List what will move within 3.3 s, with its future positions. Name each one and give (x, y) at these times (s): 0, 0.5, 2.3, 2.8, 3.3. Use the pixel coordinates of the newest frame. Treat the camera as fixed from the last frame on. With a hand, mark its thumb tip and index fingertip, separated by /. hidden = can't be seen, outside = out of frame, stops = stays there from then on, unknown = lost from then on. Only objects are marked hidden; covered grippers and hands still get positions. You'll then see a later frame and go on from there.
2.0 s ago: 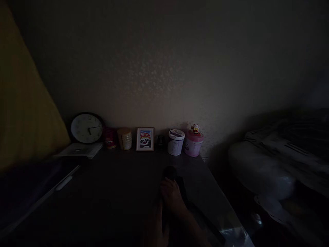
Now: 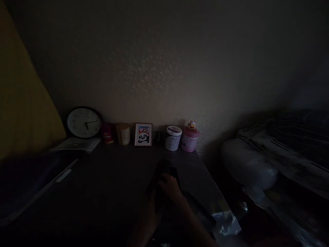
right hand: (161, 181)/(160, 175) (157, 185)/(153, 188) (178, 168)/(175, 167) (174, 176)/(173, 174) (162, 176)/(163, 169)

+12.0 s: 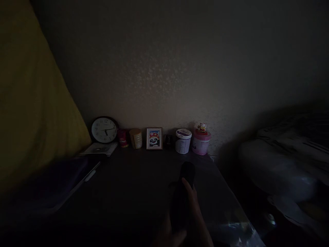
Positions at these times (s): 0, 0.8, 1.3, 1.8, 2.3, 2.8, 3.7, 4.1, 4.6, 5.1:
black folding umbrella: (182, 194) (180, 193) (179, 191) (178, 194) (177, 194) (176, 193) (174, 195) (174, 193) (173, 195) (172, 195)
right hand: (184, 180)/(184, 178) (180, 181)/(181, 178) (178, 182)/(182, 179) (178, 188)/(176, 184) (185, 194)/(183, 194) (180, 194)/(178, 194) (171, 190)/(167, 193) (187, 184)/(185, 182) (191, 191)/(188, 190) (171, 188)/(166, 186)

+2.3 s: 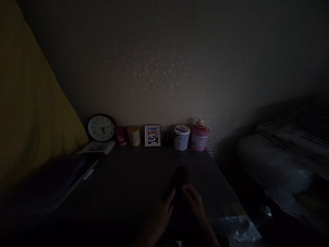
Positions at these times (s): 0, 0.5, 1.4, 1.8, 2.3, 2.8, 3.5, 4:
black folding umbrella: (176, 190) (174, 189) (173, 191) (173, 189) (172, 191) (171, 191) (171, 191) (169, 193)
left hand: (172, 206)/(174, 189) (170, 208)/(175, 193) (167, 204)/(164, 189) (169, 205)/(163, 189) (160, 219)/(163, 194) (157, 214)/(162, 194) (160, 216)/(160, 194) (156, 203)/(154, 196)
right hand: (184, 190)/(182, 190) (179, 190)/(177, 190) (170, 186)/(166, 189) (186, 180)/(183, 178) (190, 187)/(187, 186) (169, 184)/(165, 183) (200, 190)/(197, 189) (200, 190)/(197, 189)

